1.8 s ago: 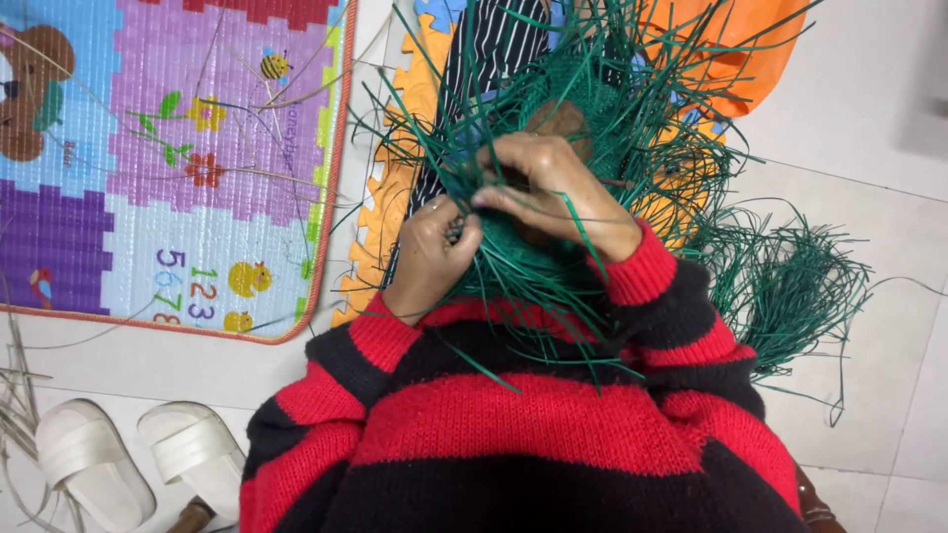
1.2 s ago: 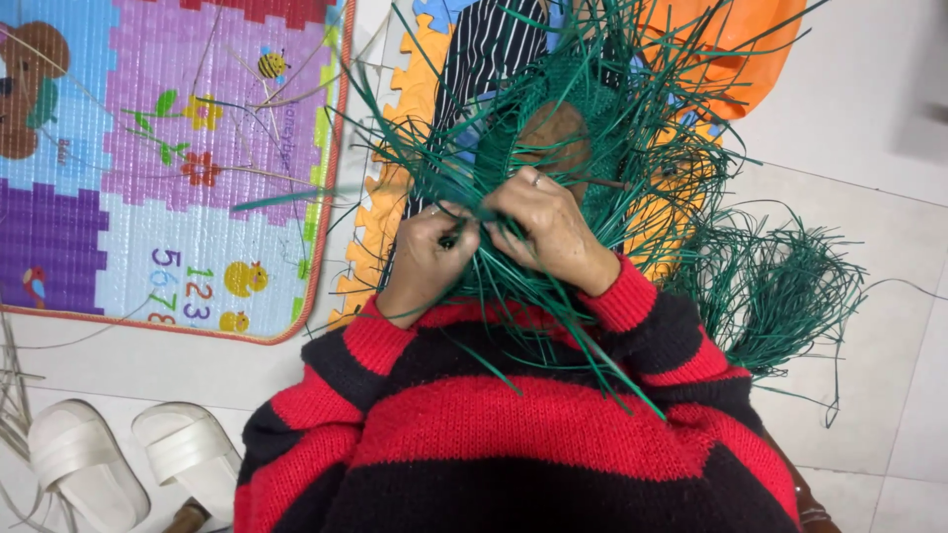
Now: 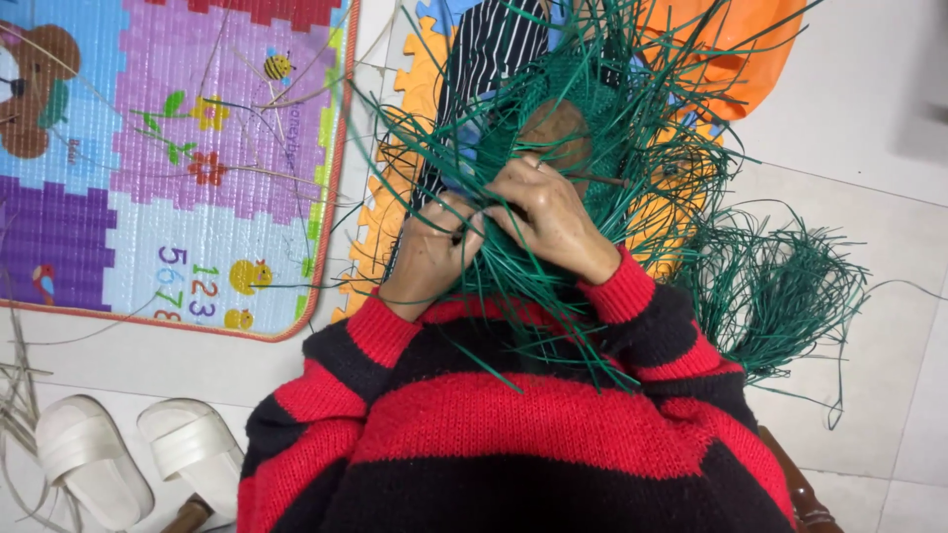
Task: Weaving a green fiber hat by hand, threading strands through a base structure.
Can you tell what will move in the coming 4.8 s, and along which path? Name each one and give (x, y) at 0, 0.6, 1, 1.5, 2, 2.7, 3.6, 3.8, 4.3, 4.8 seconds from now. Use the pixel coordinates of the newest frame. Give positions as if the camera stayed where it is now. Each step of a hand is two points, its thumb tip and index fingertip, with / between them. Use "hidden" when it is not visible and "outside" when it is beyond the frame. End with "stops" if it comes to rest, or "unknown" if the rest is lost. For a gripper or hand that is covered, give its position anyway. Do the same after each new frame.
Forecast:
left hand: (482, 211)/(481, 218) (489, 215)/(480, 215) (488, 204)/(488, 205) (478, 207)/(471, 216) (483, 211)/(487, 210) (491, 212)/(489, 207) (484, 210)/(484, 201) (484, 200)/(483, 199) (495, 208)/(487, 215) (487, 198)/(490, 198)
right hand: (487, 209)/(494, 205) (492, 204)/(490, 193) (498, 209)/(502, 193) (495, 207)/(506, 206) (492, 204)/(497, 204) (490, 191)/(488, 193) (498, 206)/(501, 197) (505, 231)/(514, 225) (494, 183)/(500, 182) (505, 215)/(517, 216)

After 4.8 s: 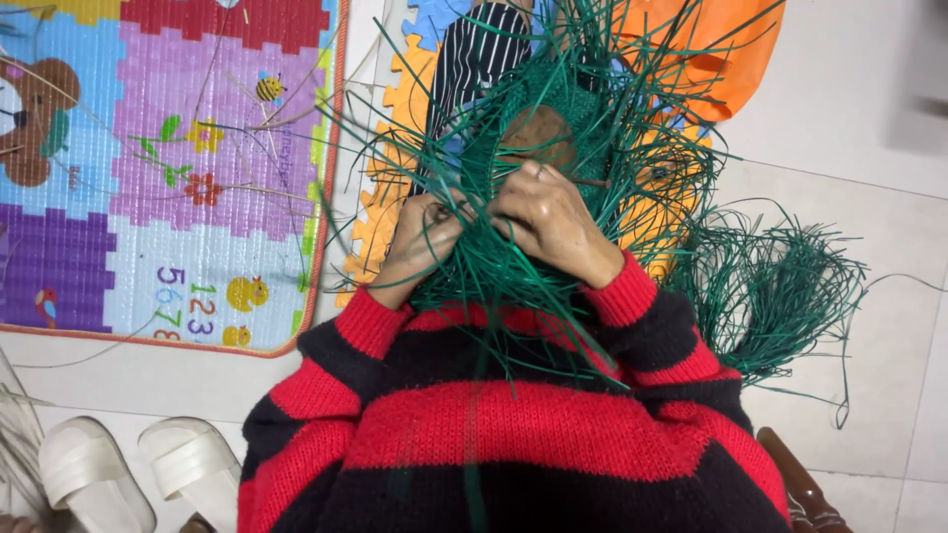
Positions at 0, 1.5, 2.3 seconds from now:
left hand: (473, 205)/(476, 206) (476, 188)/(480, 183) (414, 96)/(408, 102)
right hand: (489, 221)/(500, 222) (493, 235)/(505, 225) (573, 318)/(544, 317)

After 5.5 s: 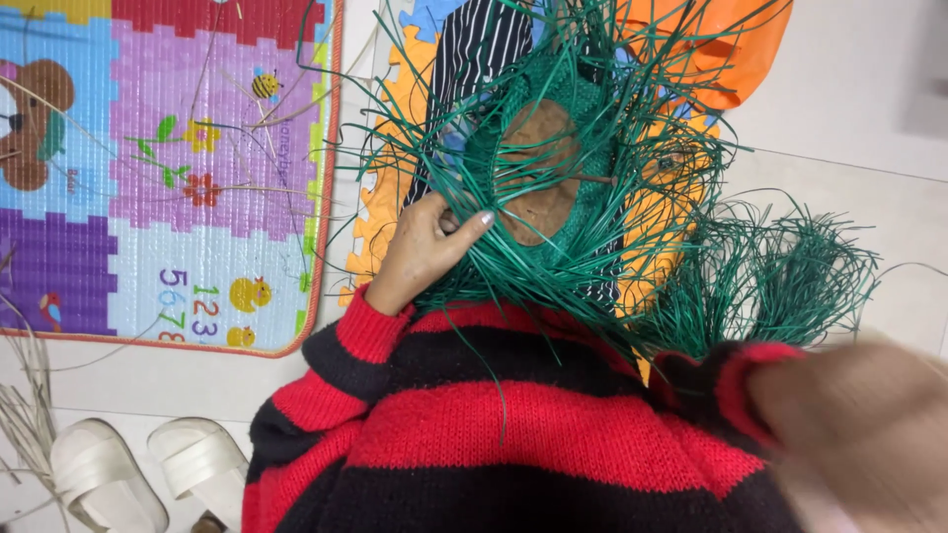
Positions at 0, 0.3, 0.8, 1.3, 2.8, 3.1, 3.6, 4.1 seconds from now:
left hand: (487, 217)/(465, 223) (482, 192)/(473, 215) (495, 199)/(485, 202) (487, 200)/(480, 198) (479, 207)/(478, 199) (487, 198)/(471, 205) (467, 209)/(456, 222) (458, 235)/(444, 235)
right hand: (909, 490)/(829, 427) (542, 217)/(495, 205) (518, 214)/(514, 205) (508, 215)/(520, 215) (489, 220)/(493, 218) (452, 285)/(456, 290) (421, 398)/(431, 391) (476, 202)/(474, 192)

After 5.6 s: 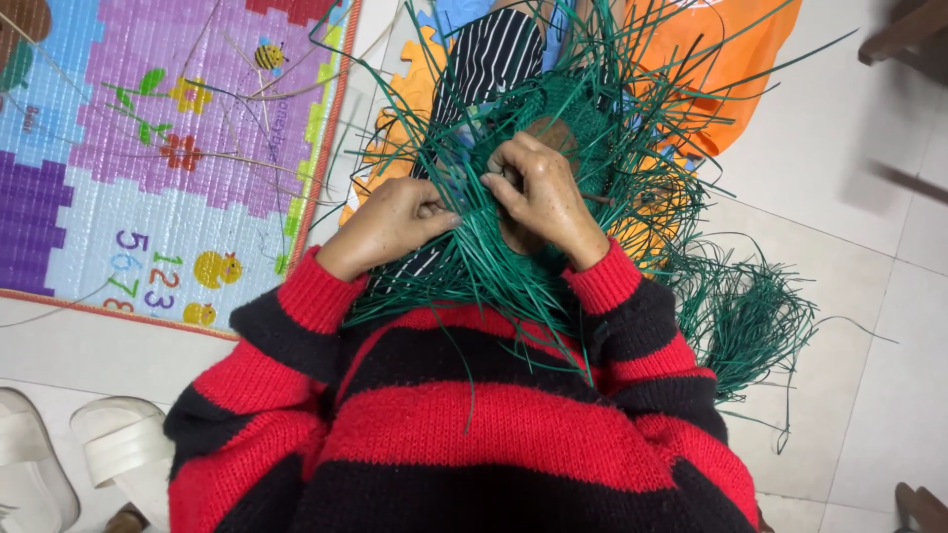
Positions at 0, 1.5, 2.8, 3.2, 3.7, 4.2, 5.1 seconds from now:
left hand: (453, 223)/(445, 219) (457, 227)/(460, 232) (458, 229)/(461, 232) (459, 229)/(463, 232) (463, 230)/(466, 229) (458, 226)/(457, 236) (449, 222)/(445, 239)
right hand: (486, 179)/(495, 172) (510, 250)/(536, 219) (517, 242)/(524, 220) (503, 260)/(524, 247) (484, 248)/(504, 246) (786, 157)/(687, 215) (461, 212)/(480, 205)

